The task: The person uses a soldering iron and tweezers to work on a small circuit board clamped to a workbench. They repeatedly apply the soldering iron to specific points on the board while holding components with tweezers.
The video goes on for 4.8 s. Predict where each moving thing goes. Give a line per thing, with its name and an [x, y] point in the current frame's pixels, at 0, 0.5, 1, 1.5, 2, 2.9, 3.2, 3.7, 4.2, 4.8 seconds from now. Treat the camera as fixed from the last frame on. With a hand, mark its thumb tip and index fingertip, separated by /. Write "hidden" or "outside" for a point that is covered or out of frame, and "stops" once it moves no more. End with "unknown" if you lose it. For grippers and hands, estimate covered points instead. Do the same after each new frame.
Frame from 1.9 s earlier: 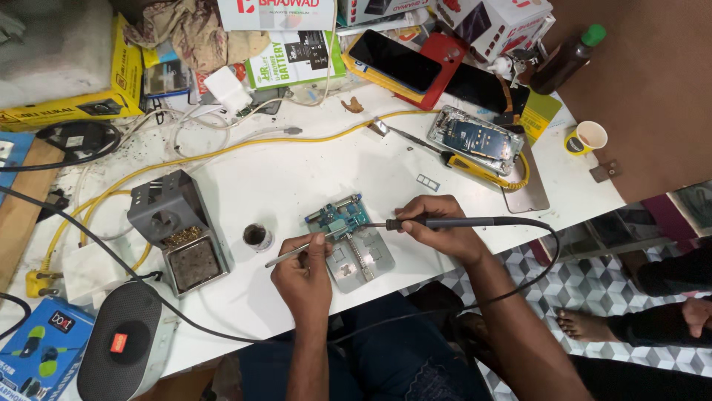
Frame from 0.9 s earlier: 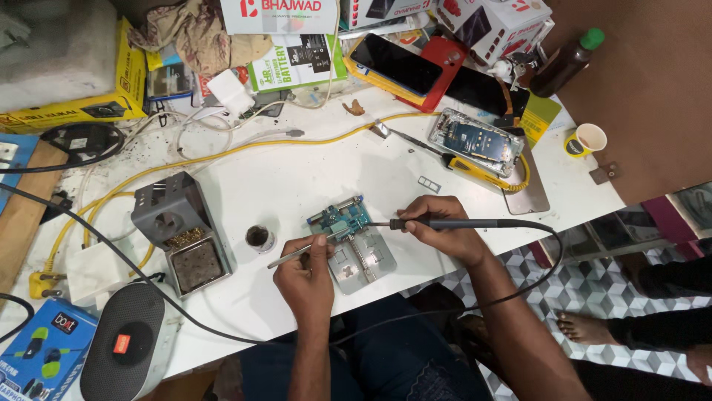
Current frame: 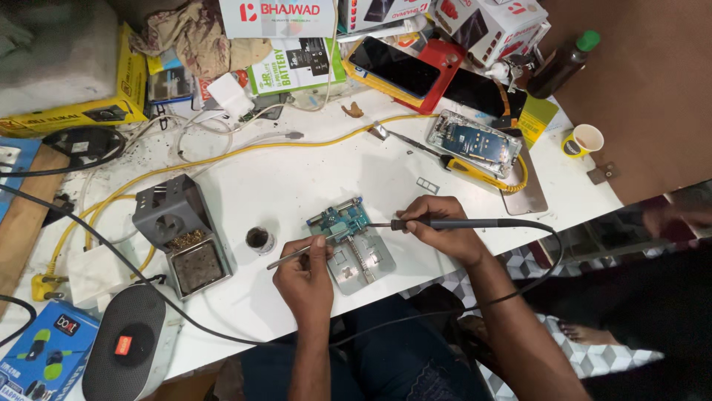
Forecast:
metal tweezers: [304, 248] [276, 260] [286, 261] [293, 258] [301, 256] [295, 258] stops
left hand: [320, 238]/[321, 240] [282, 253]/[282, 250] [296, 251]/[293, 248] [312, 243]/[306, 243] stops
right hand: [405, 225]/[408, 227] [419, 210]/[422, 201] [413, 225]/[417, 218] [407, 232]/[414, 223] [402, 236]/[409, 227] stops

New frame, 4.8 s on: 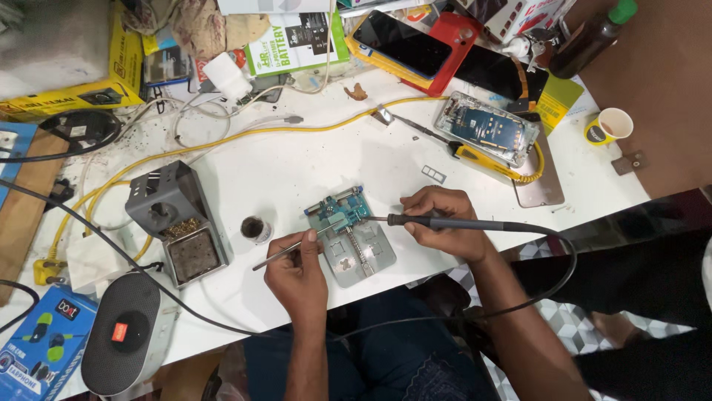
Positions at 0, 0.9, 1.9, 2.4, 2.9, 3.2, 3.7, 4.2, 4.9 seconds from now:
dark grey soldering iron: [445, 222] [445, 222] [452, 227] [452, 243] [457, 240] [458, 242] [455, 226] [441, 234] [442, 232]
right hand: [408, 228]/[414, 221] [407, 228]/[412, 224] [417, 233]/[422, 230] [418, 248]/[421, 240] [422, 244]/[425, 238] [422, 244]/[425, 239] [418, 224]/[423, 216] [402, 231]/[405, 224] [401, 230]/[405, 225]

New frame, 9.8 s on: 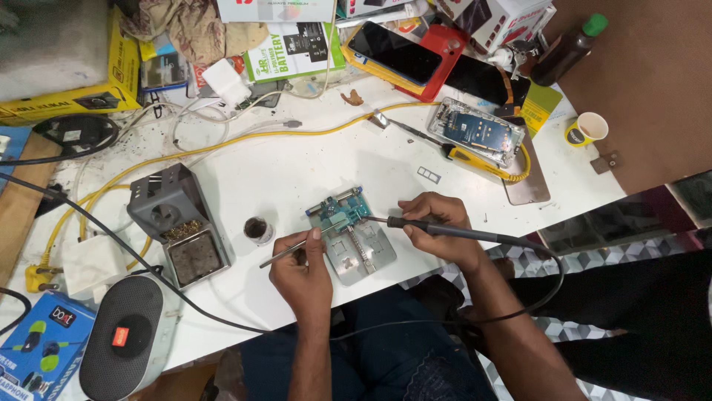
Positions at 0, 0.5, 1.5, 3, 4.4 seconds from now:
dark grey soldering iron: [443, 229] [442, 232] [443, 224] [320, 241] [237, 256]
metal tweezers: [297, 246] [297, 245] [296, 247] [195, 331] [198, 323]
left hand: [316, 231]/[313, 235] [315, 231]/[313, 236] [315, 231]/[311, 236] [224, 293]/[215, 295] [202, 305]/[196, 306]
right hand: [405, 228]/[410, 224] [404, 229]/[409, 225] [410, 225]/[415, 228] [299, 248]/[288, 221] [220, 266]/[208, 249]

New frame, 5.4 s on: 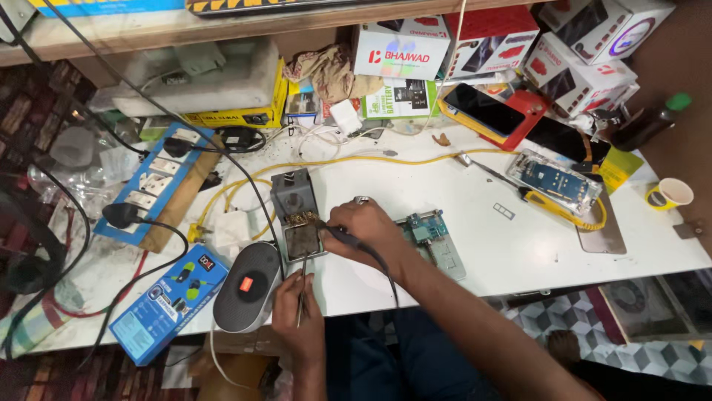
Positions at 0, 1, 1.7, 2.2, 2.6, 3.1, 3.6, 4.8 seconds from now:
dark grey soldering iron: [344, 238] [545, 241] [534, 254] [518, 242] [518, 246] [514, 249] [513, 250] [509, 253]
metal tweezers: [301, 291] [272, 300] [378, 258] [376, 252] [382, 247] stops
left hand: [308, 276]/[303, 276] [275, 294]/[271, 294] [393, 247]/[385, 245] [394, 243]/[389, 243] [401, 239]/[396, 239] stops
right hand: [324, 236]/[335, 230] [570, 239]/[552, 235] [502, 255]/[511, 247] [488, 238]/[490, 225] [490, 243]/[493, 236] [485, 246]/[487, 239] [484, 247]/[489, 241] [482, 251]/[485, 241]

